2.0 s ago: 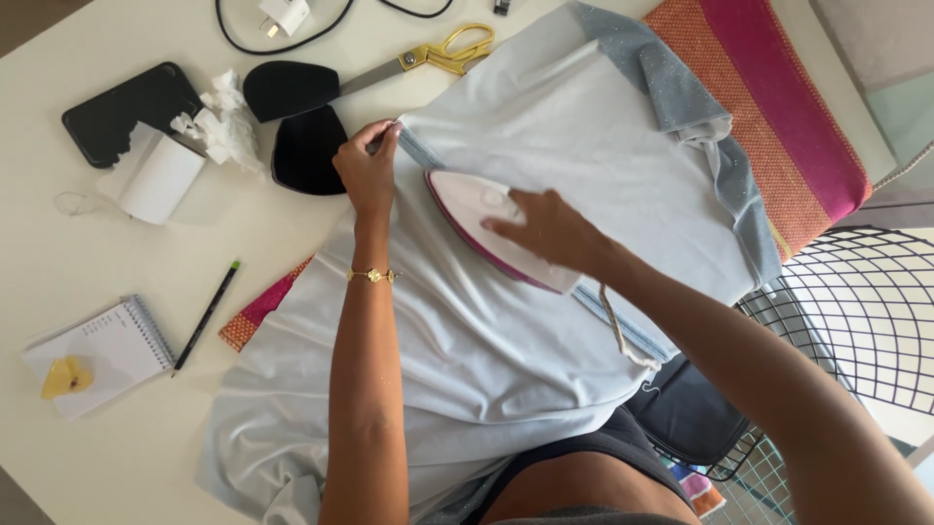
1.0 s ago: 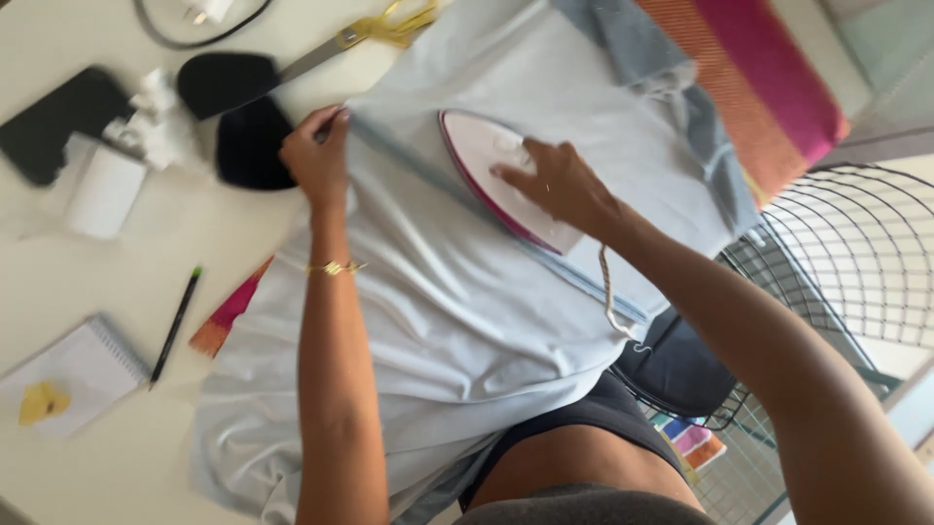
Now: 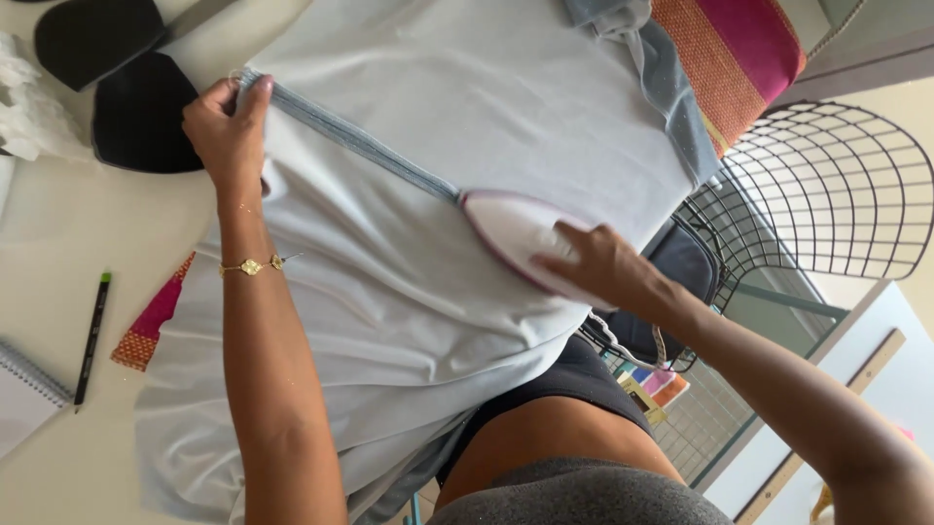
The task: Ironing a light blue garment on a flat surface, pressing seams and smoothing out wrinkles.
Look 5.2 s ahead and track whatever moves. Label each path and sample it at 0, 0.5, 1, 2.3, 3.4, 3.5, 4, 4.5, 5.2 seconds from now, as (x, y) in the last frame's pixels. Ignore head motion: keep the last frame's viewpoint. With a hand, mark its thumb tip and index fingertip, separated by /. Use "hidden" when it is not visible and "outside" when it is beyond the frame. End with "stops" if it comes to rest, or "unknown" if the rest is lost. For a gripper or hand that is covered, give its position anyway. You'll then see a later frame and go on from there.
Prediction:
white and magenta iron: (537, 245) (601, 250) (557, 273) (495, 232) (465, 202) (443, 191) (474, 207) (456, 197) (541, 244)
light blue garment: (409, 226) (411, 233) (410, 241) (407, 240) (415, 251) stops
left hand: (268, 78)/(260, 117) (267, 80)/(246, 123) (266, 78)/(232, 124) (265, 64)/(223, 122) (294, 98)/(262, 78) (306, 116)/(300, 101) (314, 160)/(334, 129) (317, 162)/(338, 129) (322, 161)/(343, 123)
right hand: (536, 263)/(562, 262) (597, 272)/(616, 263) (556, 291)/(586, 292) (496, 242)/(525, 238) (449, 204)/(478, 198) (440, 199)/(470, 193) (460, 210)/(492, 201) (456, 205)/(487, 196) (549, 264)/(585, 265)

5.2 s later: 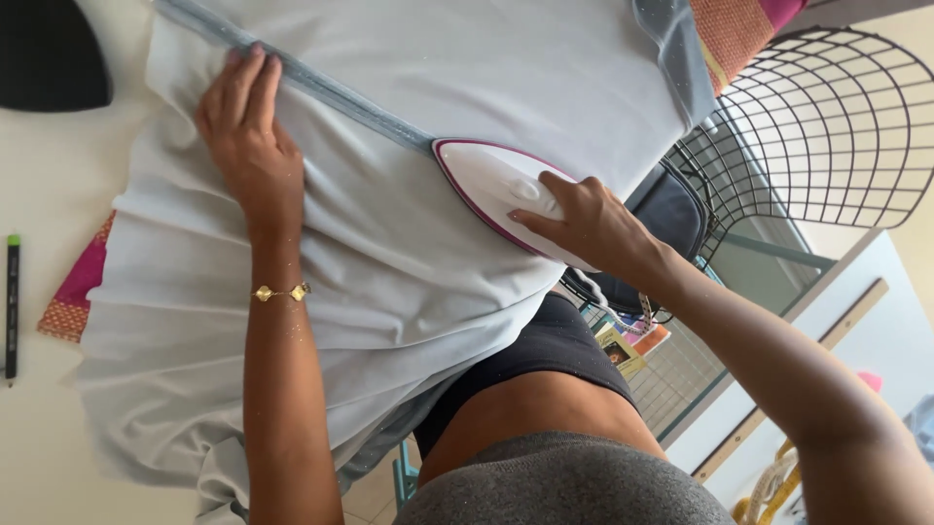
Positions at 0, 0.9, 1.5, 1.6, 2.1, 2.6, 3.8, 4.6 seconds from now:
white and magenta iron: (515, 200) (417, 145) (404, 136) (382, 130) (328, 106) (318, 102) (293, 92) (354, 117)
left hand: (257, 106)/(275, 59) (214, 104)/(221, 35) (195, 3)/(166, 18) outside/(169, 19) outside/(147, 3) (143, 5)/(147, 3) (136, 7)/(148, 18) (154, 5)/(159, 2)
right hand: (523, 222)/(563, 221) (412, 161)/(454, 150) (391, 151)/(431, 132) (373, 143)/(415, 123) (311, 110)/(357, 93) (276, 92)/(327, 81) (350, 121)/(295, 15) (342, 122)/(374, 88)

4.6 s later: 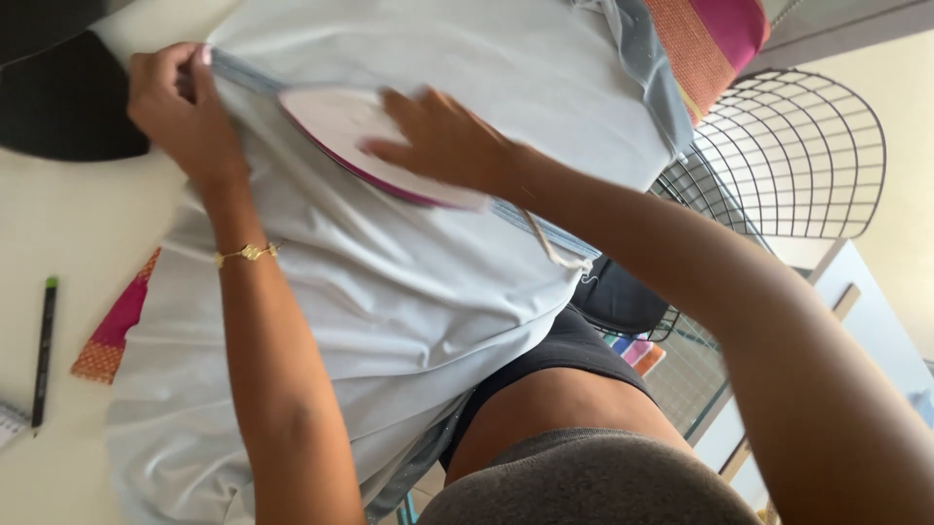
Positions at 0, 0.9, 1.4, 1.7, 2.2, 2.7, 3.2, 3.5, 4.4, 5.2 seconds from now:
white and magenta iron: (382, 146) (441, 181) (370, 148) (332, 123) (325, 116) (330, 108) (344, 91) (337, 99) (327, 101) (323, 101)
left hand: (202, 52)/(207, 50) (189, 49)/(193, 47) (185, 50)/(193, 49) (181, 49)/(191, 47) (211, 150)/(150, 126) (175, 429)/(136, 427) (146, 514)/(111, 522) (144, 515)/(121, 522) (143, 515)/(123, 515) (140, 515)/(122, 512)
right hand: (373, 150)/(399, 120) (442, 195)/(474, 176) (351, 147)/(386, 119) (300, 114)/(338, 88) (269, 109)/(310, 77) (270, 97)/(307, 45) (285, 79)/(312, 9) (276, 98)/(313, 15) (267, 99)/(307, 14) (264, 101)/(299, 21)

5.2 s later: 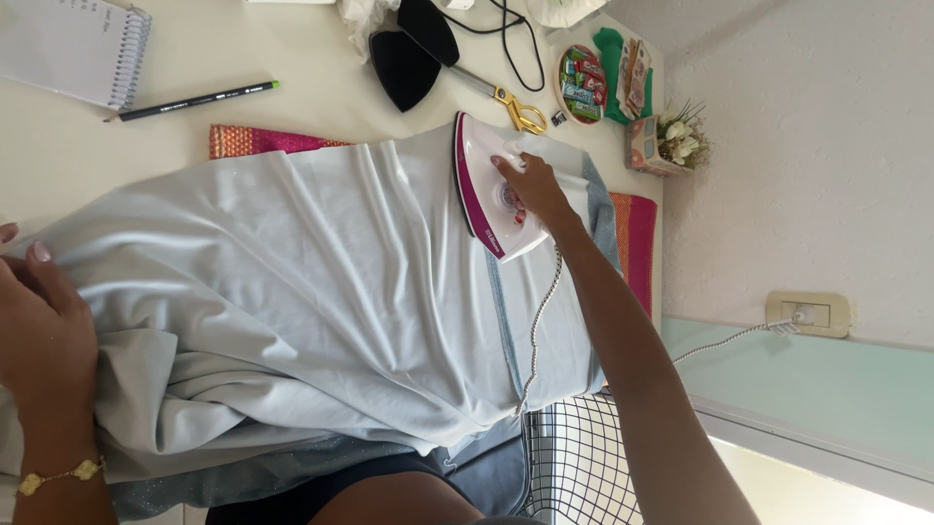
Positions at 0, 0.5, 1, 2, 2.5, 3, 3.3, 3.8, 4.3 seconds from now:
white and magenta iron: (499, 185) (575, 177) (539, 340) (501, 265) (493, 227) (487, 205) (487, 203) (510, 306) (504, 306)
light blue garment: (350, 299) (345, 292) (345, 292) (370, 285) (382, 286) (395, 281) (402, 281) (410, 275) (434, 280)
left hand: (31, 250)/(15, 232) outside (456, 133)/(449, 110) (475, 112)/(465, 113) (476, 112)/(467, 116) (473, 113)/(465, 117) (473, 115)/(464, 119) (473, 115)/(465, 115) (484, 233)/(494, 226)
right hand: (495, 158)/(519, 154) (573, 164)/(579, 178) (539, 340)/(546, 341) (497, 264)/(513, 270) (494, 218)/(507, 228) (484, 191)/(499, 202) (486, 192)/(499, 203) (504, 304)/(521, 309) (495, 308)/(506, 314)

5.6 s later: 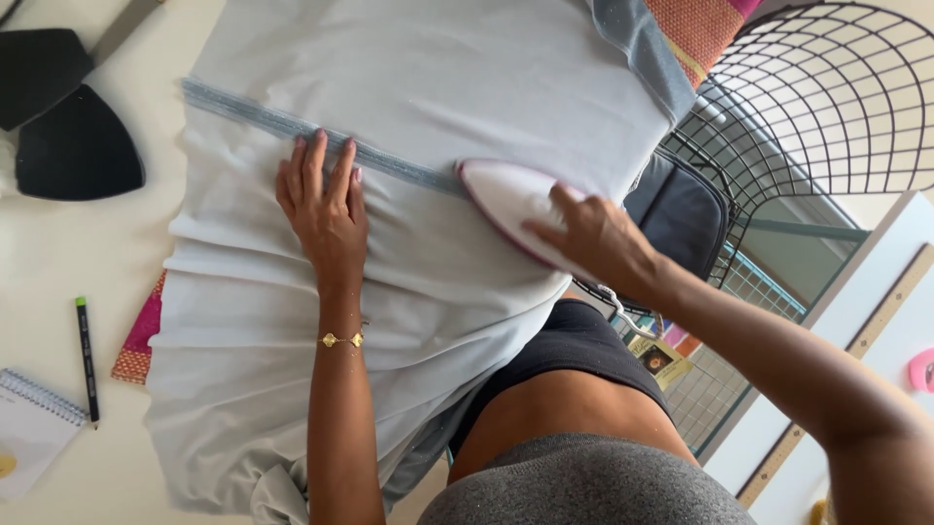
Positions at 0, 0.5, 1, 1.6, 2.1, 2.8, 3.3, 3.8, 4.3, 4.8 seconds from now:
white and magenta iron: (537, 216) (505, 219) (375, 174) (470, 199) outside outside stops
light blue garment: (401, 226) (401, 226) (404, 237) (386, 232) (401, 200) (408, 197) (435, 216) (343, 206) (357, 184) (356, 181)
left hand: (357, 168)/(352, 141) (283, 143)/(252, 115) (211, 85)/(196, 106) (195, 81)/(194, 100) (218, 100)/(197, 112) (215, 117)/(214, 129) unknown
right hand: (521, 238)/(544, 215) (498, 233)/(524, 207) (371, 181)/(405, 154) (468, 195)/(498, 169) outside (654, 97)/(683, 70) outside/(809, 12) outside (659, 39)/(670, 35) (582, 6)/outside

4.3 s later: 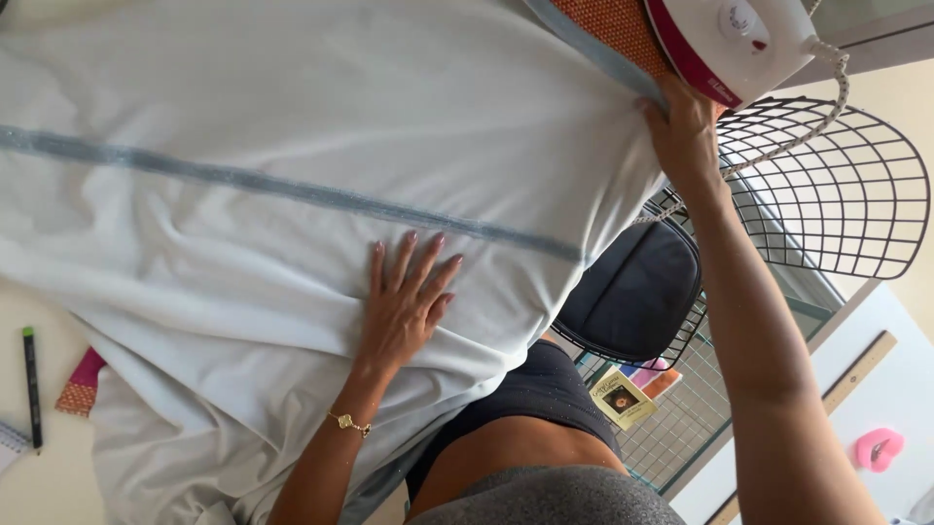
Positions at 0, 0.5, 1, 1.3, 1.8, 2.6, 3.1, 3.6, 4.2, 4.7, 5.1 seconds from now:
white and magenta iron: (730, 44) (730, 44) (730, 44) (730, 44) (730, 44) (730, 44) (730, 44) (730, 44) (730, 44) (650, 179) (599, 265)
light blue garment: (321, 226) (316, 225) (331, 230) (342, 229) (324, 234) stops
left hand: (454, 292)/(461, 254) (484, 309)/(478, 290) (523, 338)/(528, 306) (531, 333)/(531, 337) (497, 295)/(504, 280) (455, 259)/(459, 233) (455, 260)/(458, 234) (458, 260)/(455, 230) (453, 259)/(469, 229) stops
right hand: (639, 108)/(650, 106) (564, 71)/(595, 36) (591, 168)/(609, 148) (641, 172)/(679, 152) (572, 191)/(576, 180) (459, 220)/(464, 212) (452, 221)/(462, 214) (470, 254)/(460, 238) (649, 112)/(678, 77) unknown

